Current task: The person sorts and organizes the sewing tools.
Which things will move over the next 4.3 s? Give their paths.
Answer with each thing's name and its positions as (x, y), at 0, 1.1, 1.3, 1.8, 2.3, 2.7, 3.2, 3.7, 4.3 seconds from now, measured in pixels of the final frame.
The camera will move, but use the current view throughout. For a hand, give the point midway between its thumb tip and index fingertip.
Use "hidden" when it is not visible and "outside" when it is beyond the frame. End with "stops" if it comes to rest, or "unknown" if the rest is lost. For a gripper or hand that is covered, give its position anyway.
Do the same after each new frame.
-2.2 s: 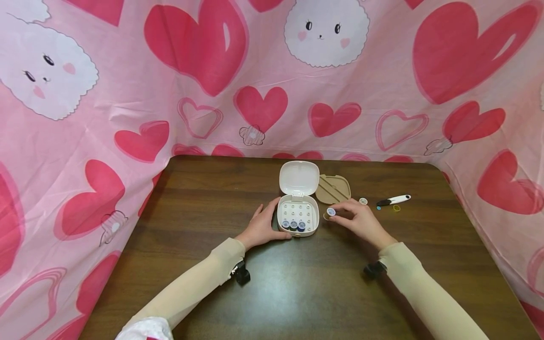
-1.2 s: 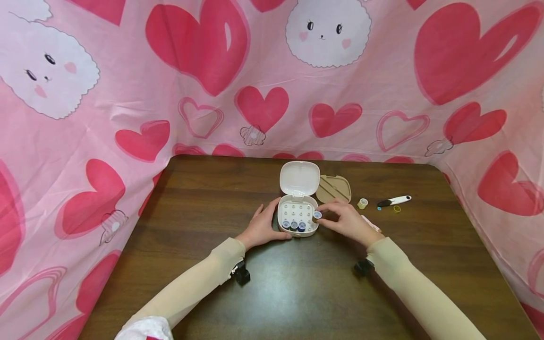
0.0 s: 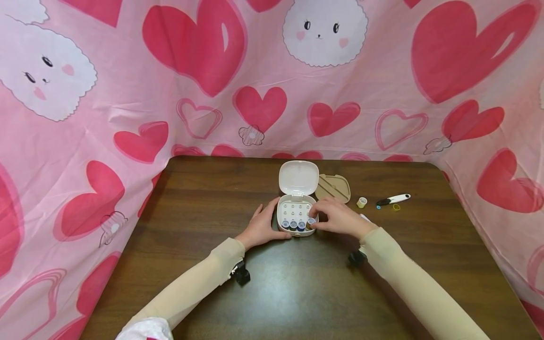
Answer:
right hand: (311, 225) (310, 226) (309, 225) (310, 225) (312, 218) (321, 214) (338, 213) (351, 212) (361, 209)

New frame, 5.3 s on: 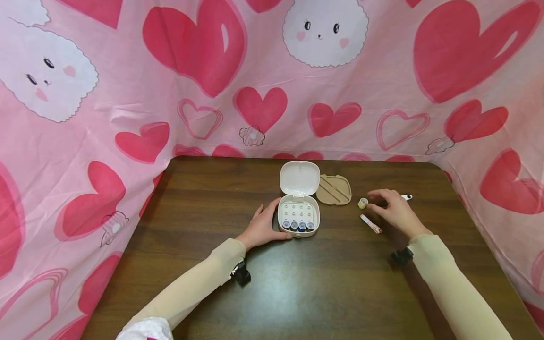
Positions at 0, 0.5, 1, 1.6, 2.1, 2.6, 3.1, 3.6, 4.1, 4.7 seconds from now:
pale yellow thread spool: (363, 203) (362, 203) (362, 202) (361, 202) (361, 204) (356, 207) (346, 208) (334, 208) (324, 209) (313, 213)
right hand: (370, 202) (366, 203) (365, 204) (365, 204) (364, 206) (360, 209) (350, 209) (337, 209) (326, 210) (314, 215)

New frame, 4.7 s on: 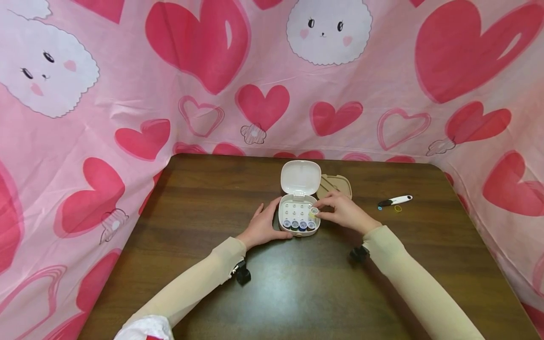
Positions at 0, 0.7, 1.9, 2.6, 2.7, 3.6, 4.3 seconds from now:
right hand: (315, 214) (310, 218) (310, 215) (315, 208) (316, 208) (338, 211) (359, 214)

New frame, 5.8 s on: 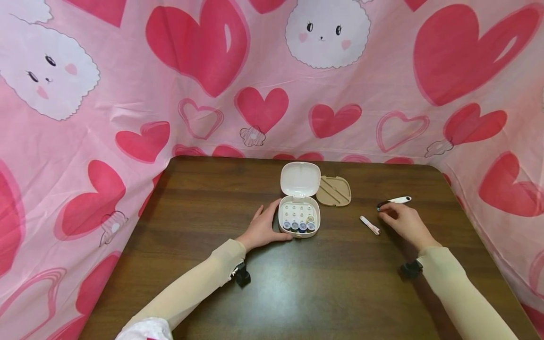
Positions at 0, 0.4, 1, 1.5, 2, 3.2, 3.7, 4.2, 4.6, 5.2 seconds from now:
right hand: (382, 214) (383, 213) (382, 212) (384, 212) (384, 212) (382, 211) (383, 211) (383, 209) (382, 207) (372, 202)

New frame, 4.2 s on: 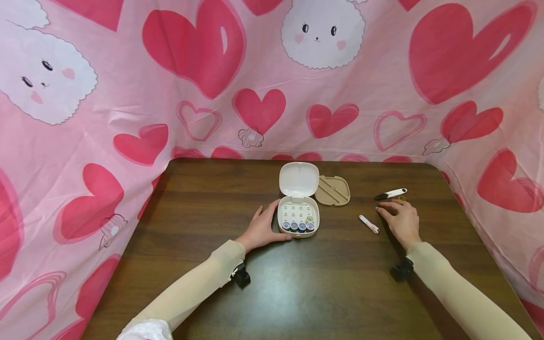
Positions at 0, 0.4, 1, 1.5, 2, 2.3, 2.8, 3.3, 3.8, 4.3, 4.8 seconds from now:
tan divider tray: (332, 191) (332, 191) (332, 191) (332, 191) (332, 191) (331, 190) (331, 190) (332, 192) (335, 192) (341, 197) (338, 203)
right hand: (382, 208) (381, 206) (371, 201) (356, 195) (340, 190) (335, 191) (334, 194) (336, 196) (339, 195) (346, 200) (344, 207)

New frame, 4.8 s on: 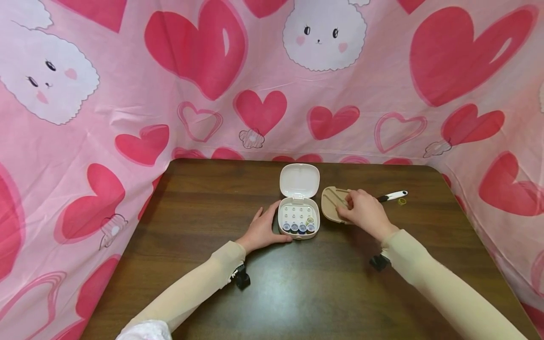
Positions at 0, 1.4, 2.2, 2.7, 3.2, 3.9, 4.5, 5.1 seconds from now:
tan divider tray: (338, 205) (299, 215) stops
right hand: (345, 208) (305, 217) (302, 219) (301, 219) (301, 217) (309, 212) (328, 214) (348, 215)

